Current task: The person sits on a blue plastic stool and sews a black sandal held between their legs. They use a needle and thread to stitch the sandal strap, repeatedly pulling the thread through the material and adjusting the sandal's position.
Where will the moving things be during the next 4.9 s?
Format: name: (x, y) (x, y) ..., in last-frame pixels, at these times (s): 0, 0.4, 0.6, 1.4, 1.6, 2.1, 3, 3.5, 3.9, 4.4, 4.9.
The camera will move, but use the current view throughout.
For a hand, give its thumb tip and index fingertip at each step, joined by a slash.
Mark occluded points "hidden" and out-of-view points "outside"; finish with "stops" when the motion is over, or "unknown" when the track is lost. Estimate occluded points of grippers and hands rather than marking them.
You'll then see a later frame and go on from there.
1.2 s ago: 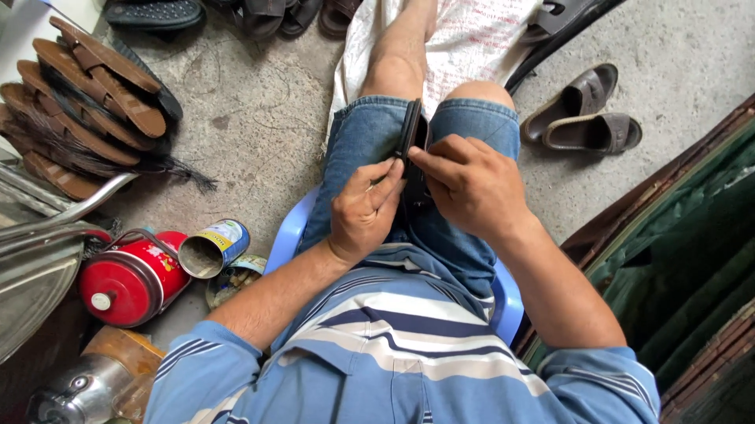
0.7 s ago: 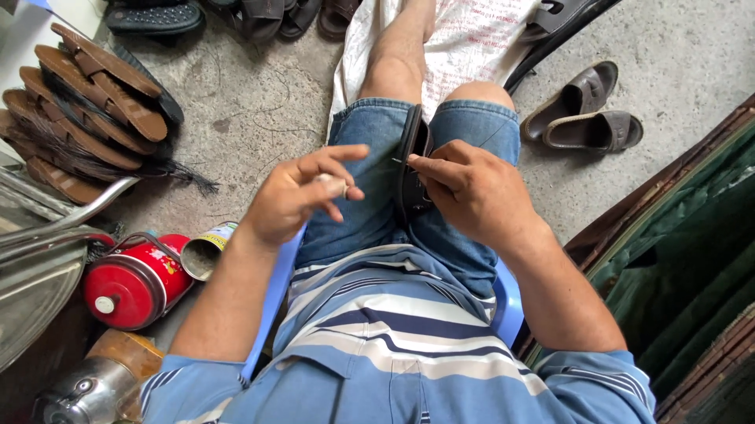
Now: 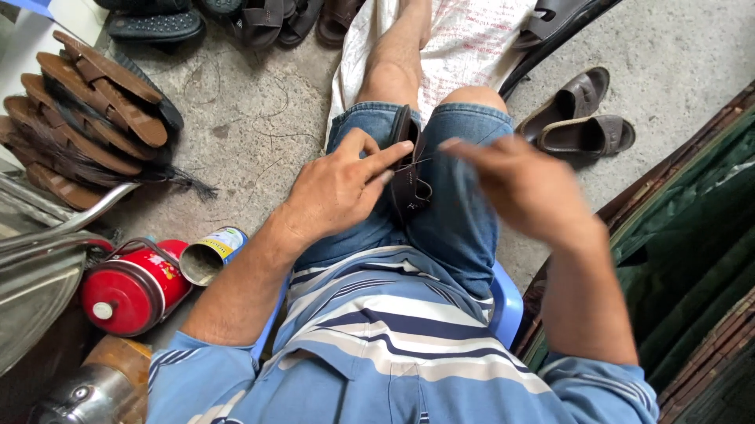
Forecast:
stitching needle (awl): (369, 177) (391, 173) (387, 171) (371, 172) hidden hidden hidden (374, 187) (371, 181) (367, 174) (363, 166)
thin sewing thread: (418, 161) (438, 162) (426, 165) (412, 173) (412, 185) (409, 175) (406, 160) (404, 158) (403, 156) (401, 153) hidden
left hand: (386, 180)/(413, 149) (422, 165)/(428, 156) (414, 161)/(418, 153) (397, 187)/(401, 186) (389, 190)/(391, 179) (355, 189)/(371, 198) (329, 137)/(322, 122) (397, 182)/(392, 162) (403, 180)/(404, 166) (390, 181)/(395, 171) (390, 167)/(395, 151)
right hand: (476, 187)/(439, 156) (484, 187)/(460, 147) (438, 166)/(433, 138) (447, 163)/(443, 166) (654, 70)/(645, 83) (423, 157)/(417, 149) (445, 170)/(423, 154) (441, 170)/(414, 154) (447, 173)/(416, 153) (434, 166)/(421, 156) (428, 166)/(416, 154)

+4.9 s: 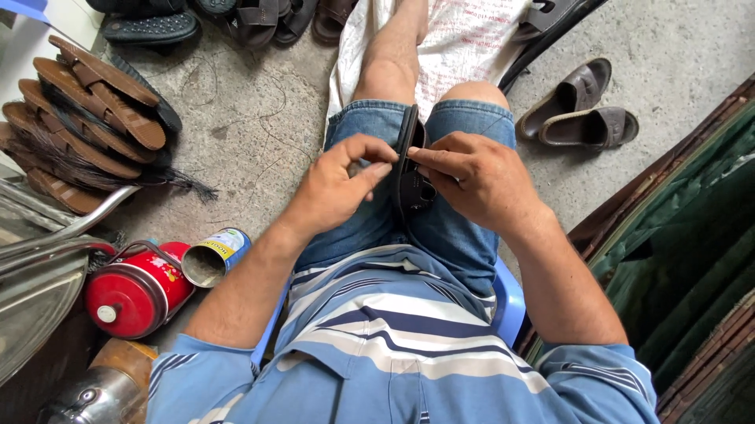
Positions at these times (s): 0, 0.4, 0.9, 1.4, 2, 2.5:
stitching needle (awl): (357, 167) (364, 168) (372, 170) (369, 175) (375, 173) (381, 171)
thin sewing thread: hidden hidden hidden hidden (427, 177) (413, 168)
left hand: (385, 167)/(389, 150) (380, 171)/(411, 138) (392, 168)/(374, 156) (382, 168)/(397, 143) (421, 162)/(425, 153) (398, 175)/(401, 169)
right hand: (423, 165)/(411, 154) (437, 171)/(412, 151) (417, 159)/(404, 151) (421, 164)/(407, 152) (480, 172)/(451, 137) (420, 163)/(419, 175)

